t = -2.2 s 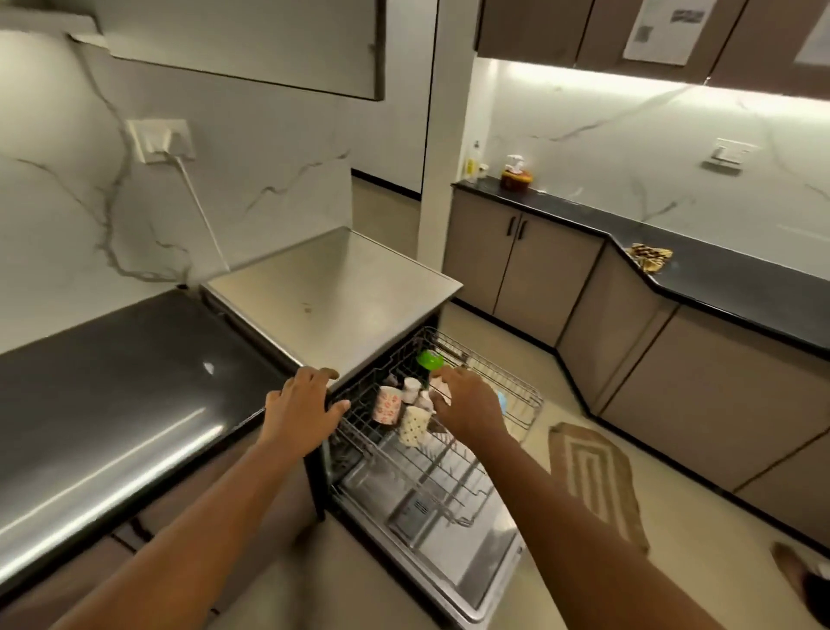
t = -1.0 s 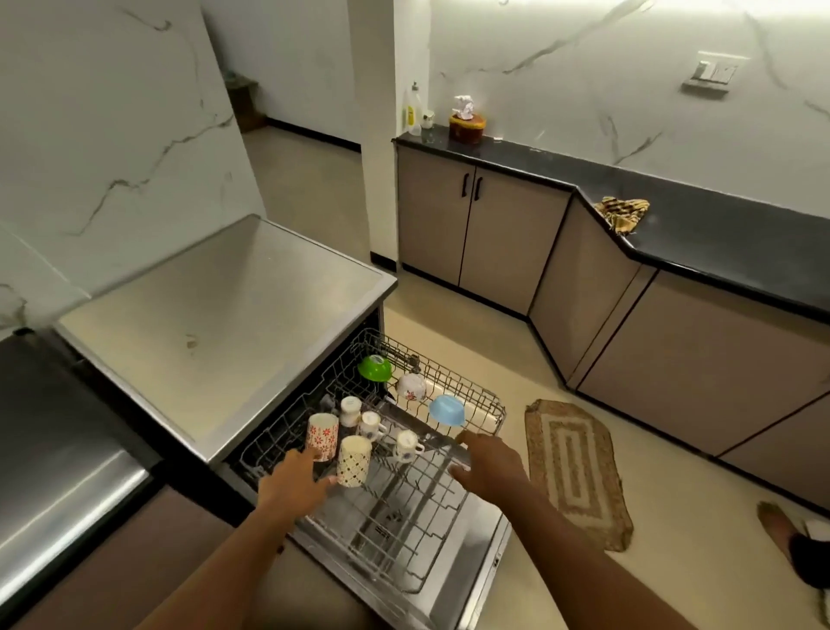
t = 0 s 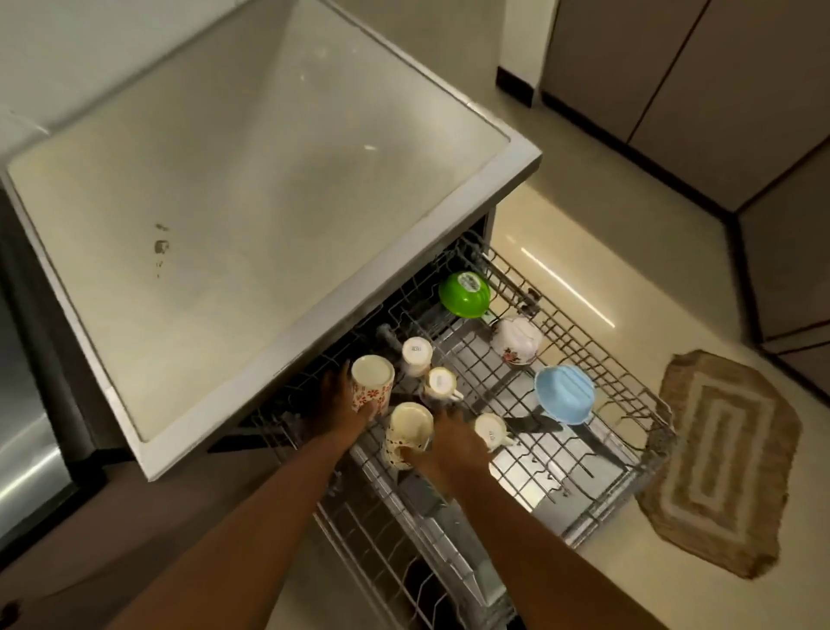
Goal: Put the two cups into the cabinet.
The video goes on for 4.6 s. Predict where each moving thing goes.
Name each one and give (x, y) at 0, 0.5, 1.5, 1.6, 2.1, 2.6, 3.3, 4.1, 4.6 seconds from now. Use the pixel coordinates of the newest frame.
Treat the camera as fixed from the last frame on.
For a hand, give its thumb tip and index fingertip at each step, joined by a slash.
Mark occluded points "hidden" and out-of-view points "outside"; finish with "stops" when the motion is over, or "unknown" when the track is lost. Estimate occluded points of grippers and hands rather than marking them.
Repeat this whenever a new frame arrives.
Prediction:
red floral cup: (371, 384) (374, 383) outside outside hidden hidden hidden hidden hidden
black lattice-patterned cup: (409, 434) (406, 434) (422, 546) (372, 605) outside hidden hidden hidden hidden
left hand: (372, 402)/(344, 361) (389, 396)/(362, 358) outside/(235, 606) outside unknown
right hand: (398, 451)/(430, 403) (394, 449)/(419, 396) outside/(411, 505) outside/(356, 564) unknown

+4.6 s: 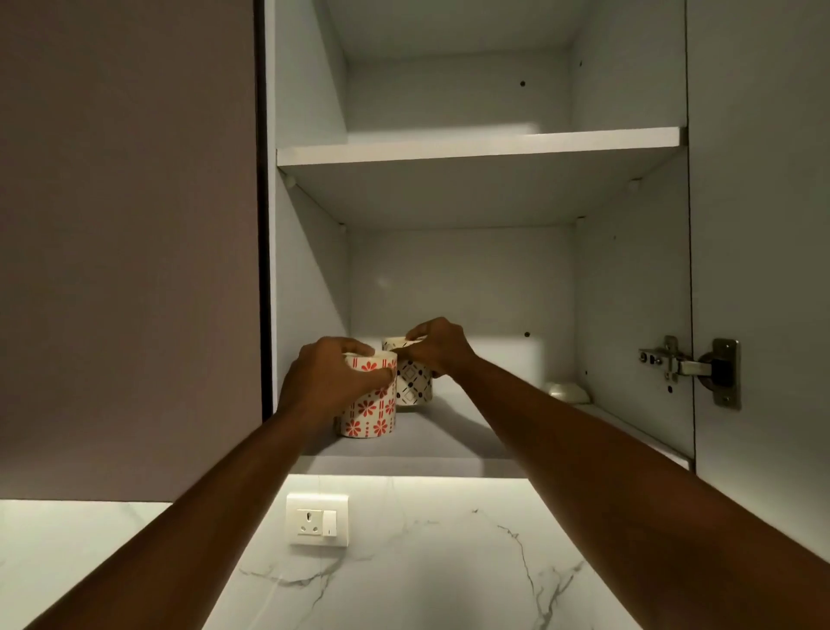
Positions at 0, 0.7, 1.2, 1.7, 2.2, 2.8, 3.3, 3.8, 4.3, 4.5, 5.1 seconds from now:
red floral cup: (368, 396) (358, 396) (357, 392) (360, 387) (358, 386) (357, 382) (356, 377) (356, 377) (356, 377) (356, 377) hidden
black lattice-patterned cup: (410, 373) (390, 378) (389, 379) (384, 374) (385, 373) (386, 373) (385, 375) (385, 375) hidden hidden hidden
left hand: (391, 370)/(368, 348) (382, 370)/(363, 353) (377, 403)/(356, 351) (382, 389)/(361, 347) (375, 390)/(357, 351) (384, 389)/(349, 341) (397, 390)/(363, 358) (392, 484)/(369, 433) outside outside unknown
right hand: (391, 353)/(408, 341) (375, 362)/(393, 347) (394, 369)/(395, 367) (386, 371)/(376, 369) (398, 364)/(394, 364) (401, 372)/(393, 360) (426, 382)/(432, 350) (439, 468)/(462, 432) outside unknown

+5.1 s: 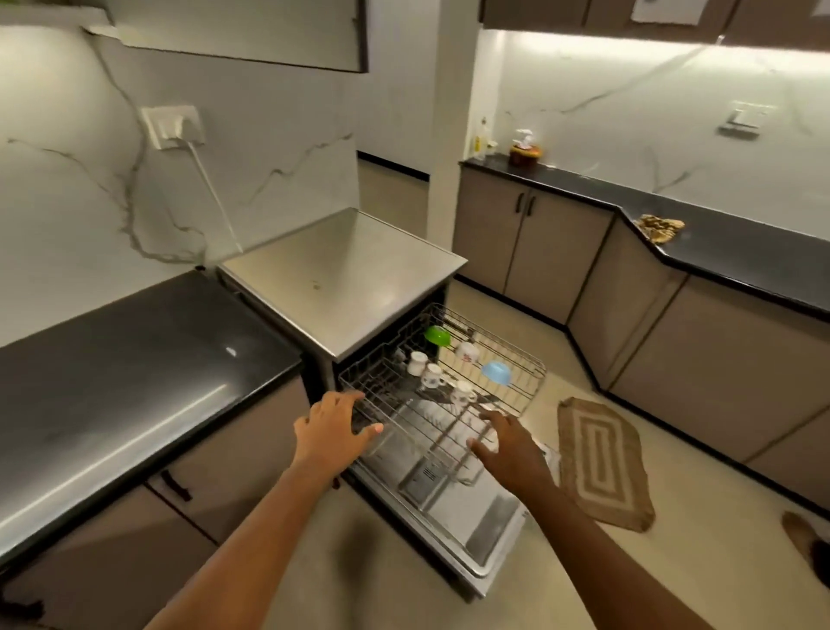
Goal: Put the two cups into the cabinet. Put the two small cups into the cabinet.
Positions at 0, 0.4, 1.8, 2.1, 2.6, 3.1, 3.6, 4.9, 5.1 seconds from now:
small white teacup with blue flower: (432, 375) (432, 375) (432, 375) (436, 375) (433, 377) (440, 379) (394, 385) outside outside
small white teacup with blue flower: (463, 392) (463, 392) (463, 392) (458, 393) (460, 388) (473, 387) (439, 365) outside outside
left hand: (380, 420)/(361, 392) (447, 412)/(426, 386) (451, 371)/(439, 354) (442, 378)/(435, 360) (443, 379)/(433, 363) (454, 377)/(438, 359) (414, 386)/(389, 363) outside outside
right hand: (466, 440)/(478, 416) (545, 447)/(553, 425) (478, 377)/(473, 364) (466, 394)/(454, 374) (469, 386)/(460, 373) (478, 387)/(471, 371) (443, 370)/(436, 345) outside outside

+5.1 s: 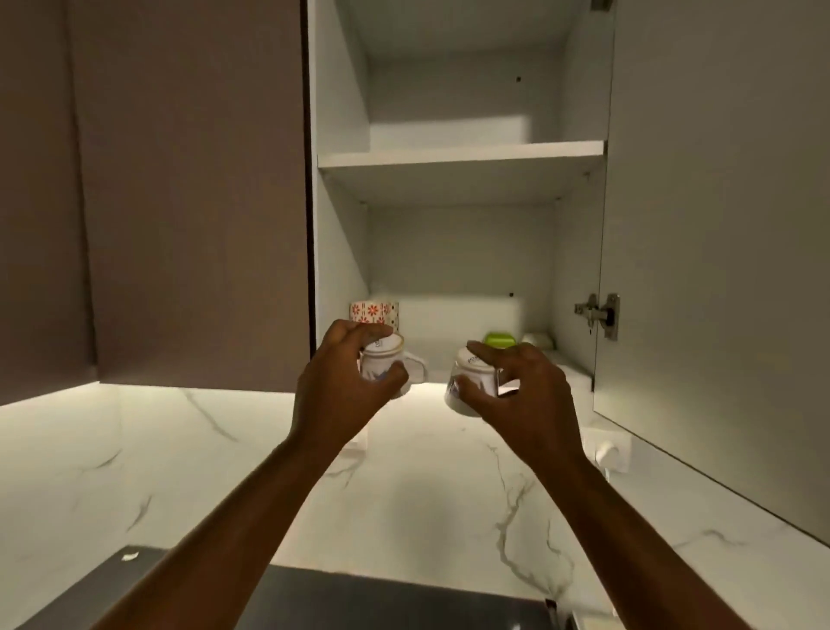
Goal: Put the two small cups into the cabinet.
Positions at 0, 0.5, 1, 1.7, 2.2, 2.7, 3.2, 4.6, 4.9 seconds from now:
small white teacup with blue flower: (385, 364) (422, 328) (424, 334) (428, 332) (431, 331) (429, 331) (421, 339) stops
small white teacup with blue flower: (472, 381) (469, 331) (452, 333) stops
left hand: (401, 368)/(391, 334) (430, 327)/(421, 311) (433, 329)/(420, 317) (423, 325)/(425, 313) (425, 326)/(427, 315) (424, 323)/(426, 314) (446, 304)/(437, 297) outside outside
right hand: (458, 381)/(471, 342) (464, 335)/(473, 320) (448, 330)/(459, 319) (455, 331)/(456, 318) (465, 330)/(460, 318) (460, 328)/(459, 313) (465, 315)/(468, 297) outside unknown

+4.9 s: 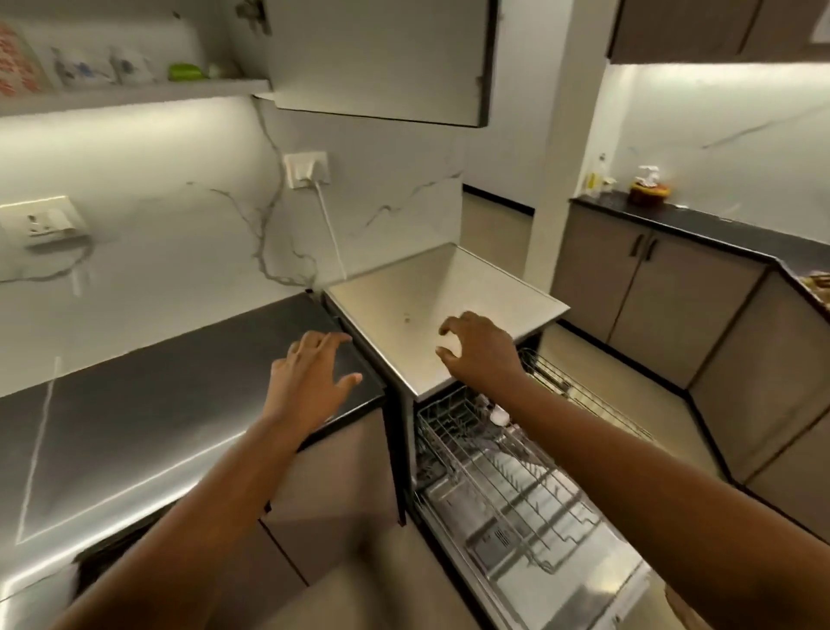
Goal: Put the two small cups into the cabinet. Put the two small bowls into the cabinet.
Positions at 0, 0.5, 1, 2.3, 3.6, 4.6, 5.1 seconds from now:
small white teacup with reddish print: (499, 416) (499, 416) (499, 416) (505, 409) (536, 394) (297, 383) (123, 276)
small light blue bowl: hidden (607, 436) (607, 436) (589, 430) (601, 413) (391, 354) (220, 247)
left hand: (361, 376)/(349, 337) (547, 440)/(527, 401) (552, 424)/(537, 395) (507, 420)/(499, 399) (548, 408)/(531, 383) (326, 386)/(281, 354) (159, 274)/(111, 236)
right hand: (436, 348)/(442, 332) (692, 472)/(687, 453) (657, 446)/(661, 424) (587, 447)/(590, 421) (591, 432)/(596, 388) (385, 392)/(378, 315) (209, 280)/(219, 210)

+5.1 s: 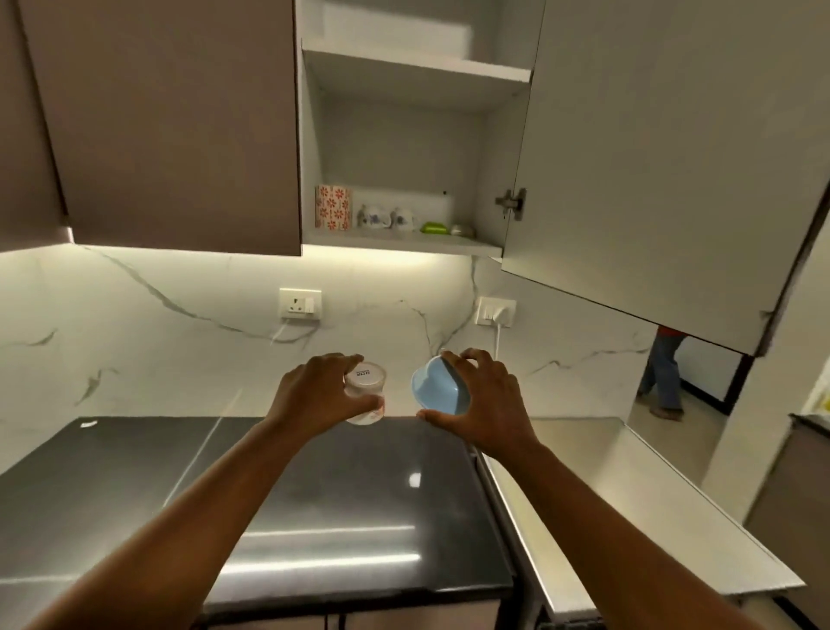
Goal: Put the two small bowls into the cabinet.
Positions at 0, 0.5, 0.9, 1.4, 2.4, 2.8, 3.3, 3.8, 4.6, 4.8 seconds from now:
small white teacup with reddish print: (364, 392) (383, 216) (391, 201) (391, 217) (392, 218) (391, 216) (387, 215) (381, 214) hidden hidden
small light blue bowl: (440, 388) (449, 225) (441, 212) (444, 226) (444, 227) (444, 227) (445, 229) (445, 229) hidden hidden
left hand: (388, 398)/(364, 352) (401, 218)/(377, 195) (406, 205)/(384, 197) (406, 219)/(385, 214) (404, 224)/(384, 209) (398, 219)/(378, 204) (404, 210)/(392, 205) (454, 264)/(451, 255) outside outside
right hand: (420, 414)/(446, 354) (431, 240)/(453, 204) (425, 225)/(443, 202) (431, 235)/(449, 219) (439, 231)/(447, 222) (444, 222)/(454, 214) (452, 213)/(460, 213) (493, 286)/(504, 282) outside outside

